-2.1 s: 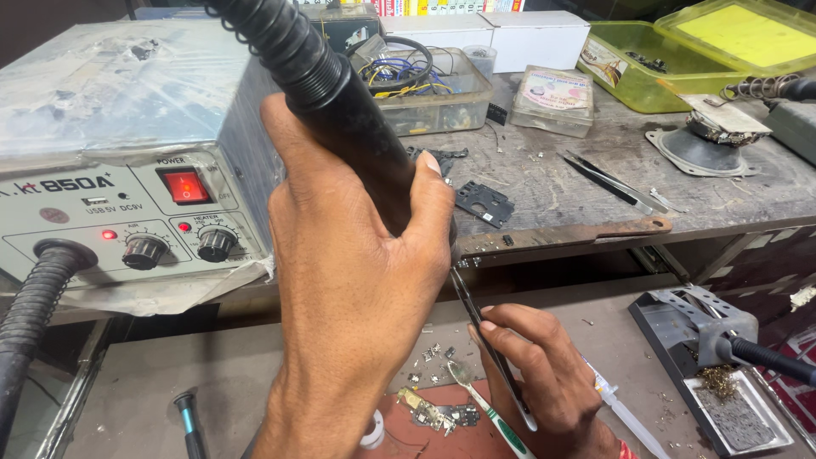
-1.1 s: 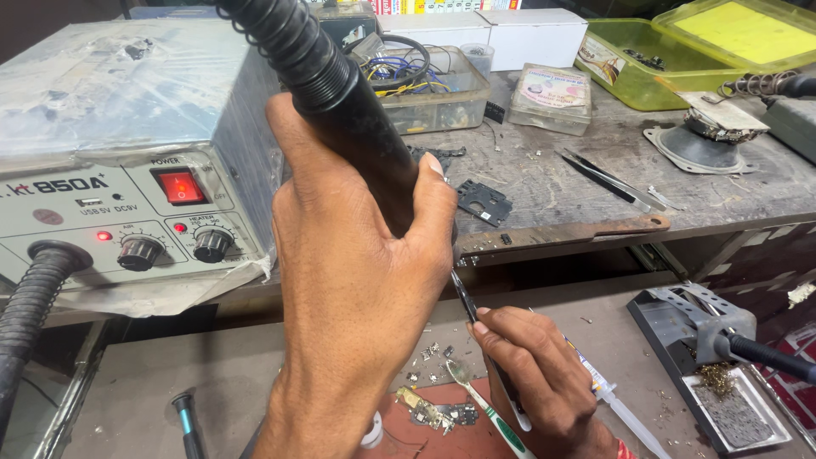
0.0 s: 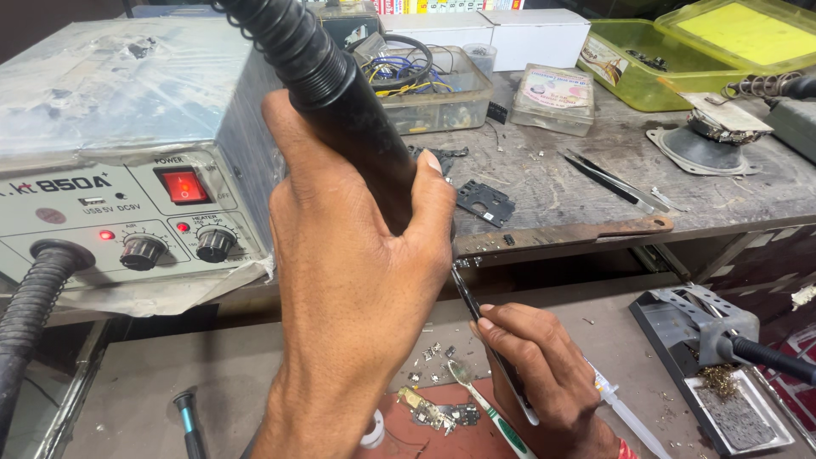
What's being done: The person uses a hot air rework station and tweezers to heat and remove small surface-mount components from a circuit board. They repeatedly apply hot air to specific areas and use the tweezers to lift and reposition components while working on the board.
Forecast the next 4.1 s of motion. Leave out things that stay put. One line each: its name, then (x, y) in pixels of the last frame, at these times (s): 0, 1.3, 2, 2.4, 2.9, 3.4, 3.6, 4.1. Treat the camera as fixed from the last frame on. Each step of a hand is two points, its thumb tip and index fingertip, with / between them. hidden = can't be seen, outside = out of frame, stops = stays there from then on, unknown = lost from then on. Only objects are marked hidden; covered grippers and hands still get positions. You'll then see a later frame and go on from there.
black hot air gun handpiece: (361, 128) (354, 126) (332, 122) stops
long metal tweezers: (493, 344) (494, 343) (509, 341) stops
left hand: (431, 154)/(351, 114) (428, 152)/(345, 112) (405, 145)/(312, 86) (404, 146)/(306, 91) (404, 147)/(311, 92) stops
right hand: (476, 338)/(486, 325) (482, 332)/(485, 325) (483, 322)/(504, 314) stops

